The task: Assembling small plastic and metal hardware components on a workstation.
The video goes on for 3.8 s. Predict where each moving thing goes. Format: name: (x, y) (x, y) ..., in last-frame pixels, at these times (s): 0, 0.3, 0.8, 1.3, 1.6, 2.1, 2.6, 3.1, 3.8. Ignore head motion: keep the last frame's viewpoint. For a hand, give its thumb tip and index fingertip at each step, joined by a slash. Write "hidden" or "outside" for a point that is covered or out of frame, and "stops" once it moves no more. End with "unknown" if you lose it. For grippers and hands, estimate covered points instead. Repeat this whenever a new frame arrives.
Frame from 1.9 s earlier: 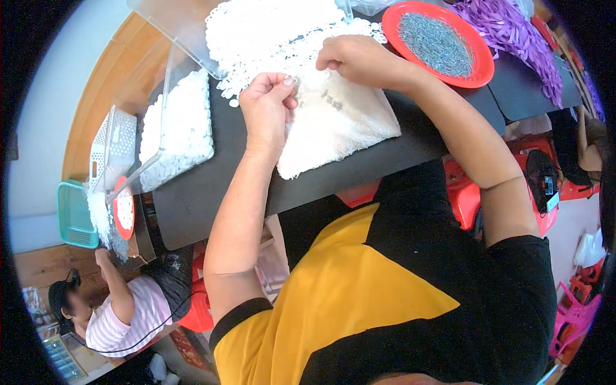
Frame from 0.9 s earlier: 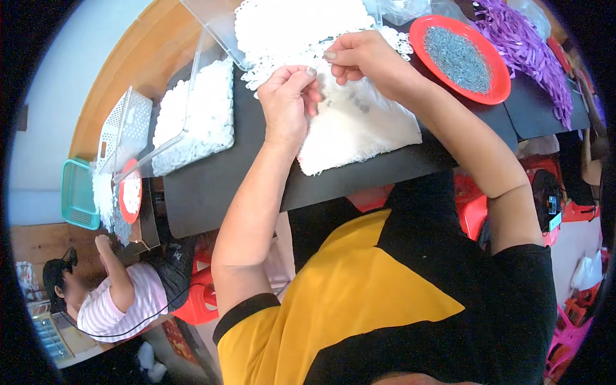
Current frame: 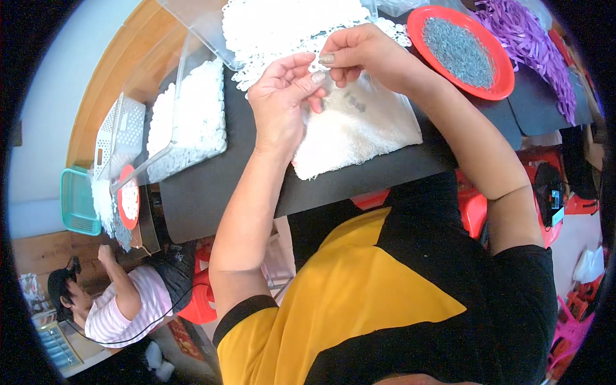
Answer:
small white plastic clip half: (316, 70) (314, 74) (315, 75) (321, 78) (319, 83) (314, 77) hidden hidden hidden
small white plastic clip half: (318, 64) (316, 66) (314, 70) (320, 72) (317, 79) (313, 75) hidden hidden hidden
left hand: (316, 73)/(313, 62) (318, 76)/(308, 62) (318, 78)/(309, 62) (331, 85)/(316, 69) (331, 85)/(312, 76) (325, 86)/(310, 76) (175, 88)/(167, 78) (317, 104)/(310, 104) (310, 58)/(308, 54)
right hand: (326, 60)/(328, 68) (324, 61)/(324, 72) (322, 67)/(323, 76) (328, 67)/(334, 80) (322, 72)/(328, 87) (320, 69)/(328, 86) (335, 49)/(337, 49) (332, 64)/(335, 63) (341, 51)/(342, 52)

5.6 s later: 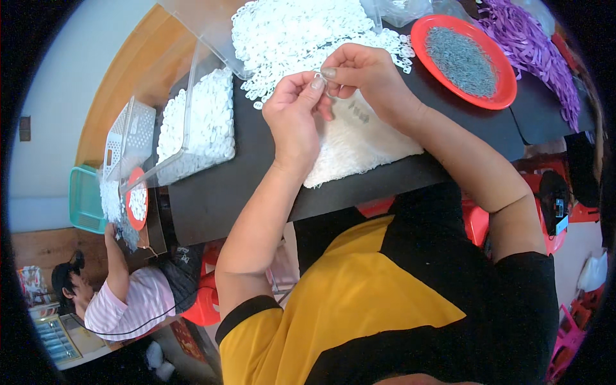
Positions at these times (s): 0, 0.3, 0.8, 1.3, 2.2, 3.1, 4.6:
left hand: (317, 79)/(321, 78) (310, 77)/(315, 81) (315, 82)/(318, 86) (311, 80)/(315, 85) (314, 83)/(318, 87) (319, 82)/(322, 86) (302, 82)/(304, 83)
right hand: (330, 70)/(326, 72) (330, 77)/(325, 75) (330, 82)/(330, 80) (330, 75)/(326, 74) (331, 79)/(327, 78) (335, 79)/(334, 78) (348, 62)/(353, 60)

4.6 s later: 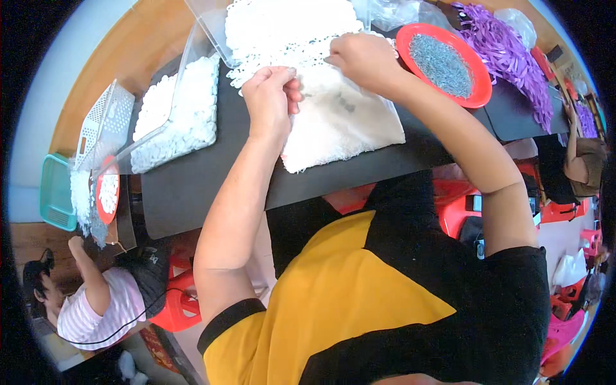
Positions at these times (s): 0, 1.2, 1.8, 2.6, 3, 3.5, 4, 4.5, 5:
small white plastic clip half: hidden hidden hidden (306, 74) (309, 72) (312, 74) (317, 70) (324, 79) (322, 82)
small white plastic clip half: hidden hidden hidden hidden (315, 63) (317, 65) (317, 64) (323, 72) (320, 78)
left hand: (291, 72)/(293, 73) (293, 70)/(294, 72) (293, 70)/(294, 73) (301, 73)/(301, 72) (303, 71)/(302, 73) (305, 73)/(307, 77) (317, 73)/(313, 66) (330, 83)/(320, 67) (331, 89)/(318, 74)
right hand: (335, 58)/(340, 57) (334, 52)/(325, 47) (341, 62)/(333, 59) (338, 80)/(340, 75) (324, 60)/(320, 63) (324, 60)/(321, 65) (325, 62)/(324, 66) (327, 65)/(331, 79) (325, 75)/(338, 89)

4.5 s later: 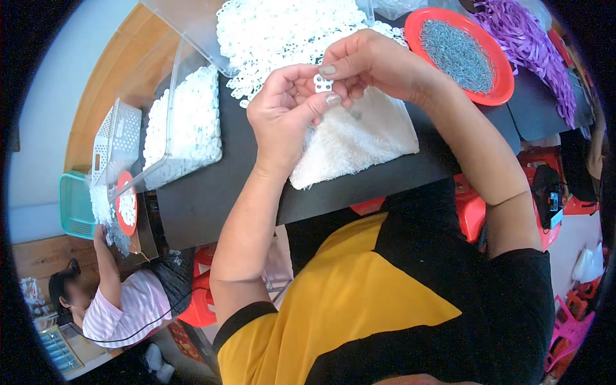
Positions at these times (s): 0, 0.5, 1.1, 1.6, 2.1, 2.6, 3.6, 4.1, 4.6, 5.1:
small white plastic clip half: (323, 87) (319, 93) (310, 96) hidden hidden hidden hidden hidden hidden hidden
small white plastic clip half: (321, 80) (316, 89) (309, 94) hidden hidden hidden hidden hidden hidden hidden
small metal spring: hidden hidden hidden (311, 102) (311, 102) (304, 99) (318, 77) (320, 63) hidden hidden
left hand: (330, 92)/(317, 73) (331, 100)/(314, 84) (327, 100)/(310, 88) (144, 107)/(131, 99) (305, 101)/(300, 97) (300, 100)/(298, 97) (310, 77)/(311, 82) (308, 64)/(314, 73) (314, 86)/(310, 84) (322, 77)/(309, 50)
right hand: (324, 72)/(331, 86) (321, 85)/(338, 99) (319, 90)/(331, 107) (319, 49)/(330, 60) (322, 66)/(332, 69) (324, 75)/(328, 71) (342, 70)/(337, 70) (323, 55)/(327, 57) (326, 59)/(327, 59) (325, 63)/(319, 60)

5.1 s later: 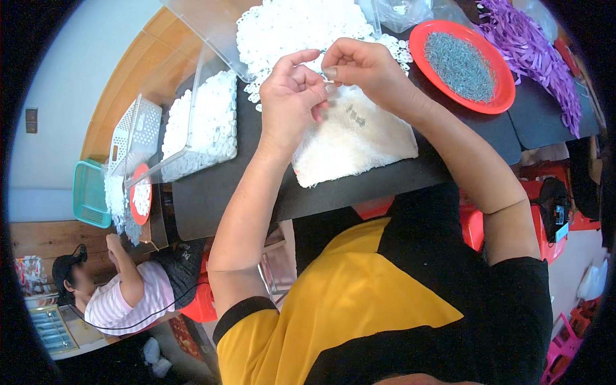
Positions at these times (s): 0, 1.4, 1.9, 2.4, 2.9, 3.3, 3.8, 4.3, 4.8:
small white plastic clip half: (328, 82) (318, 80) (315, 84) (323, 84) hidden hidden hidden hidden hidden
left hand: (331, 85)/(320, 60) (312, 82)/(316, 82) (312, 87)/(315, 87) (318, 84)/(320, 86) (296, 80)/(301, 83) (301, 81)/(304, 82) (305, 81)/(307, 83) stops
right hand: (334, 73)/(329, 70) (328, 78)/(329, 76) (324, 83)/(323, 81) (334, 83)/(333, 78) (362, 36)/(363, 30) (354, 42)/(356, 36) (359, 70)/(355, 66) (365, 65)/(361, 63) (360, 77)/(359, 74)

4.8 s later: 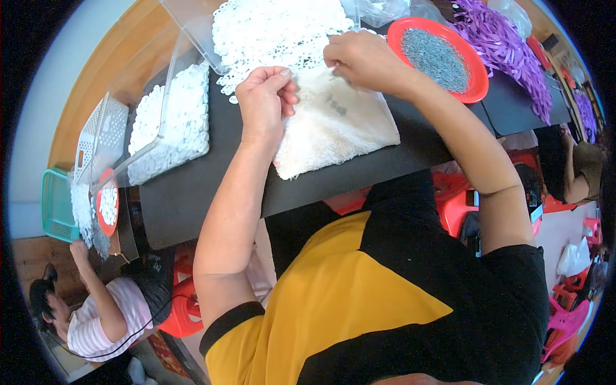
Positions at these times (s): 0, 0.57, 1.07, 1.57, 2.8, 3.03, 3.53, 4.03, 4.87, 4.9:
small white plastic clip half: hidden hidden hidden hidden (297, 71) (302, 69) (306, 72) (311, 76) (310, 82) (310, 83)
left hand: (286, 72)/(289, 74) (285, 72)/(286, 74) (280, 70)/(284, 72) (279, 71)/(283, 72) (292, 70)/(295, 72) (298, 67)/(300, 64) (303, 71)/(302, 74) (320, 79)/(308, 60) (326, 88)/(306, 69) (324, 88)/(304, 70)
right hand: (338, 69)/(337, 66) (329, 81)/(330, 73) (313, 75)/(317, 75) (312, 87)/(309, 82) (308, 70)/(310, 76) (314, 64)/(317, 72) (313, 63)/(313, 70) (319, 65)/(320, 76) (316, 71)/(325, 86) (316, 71)/(325, 85)

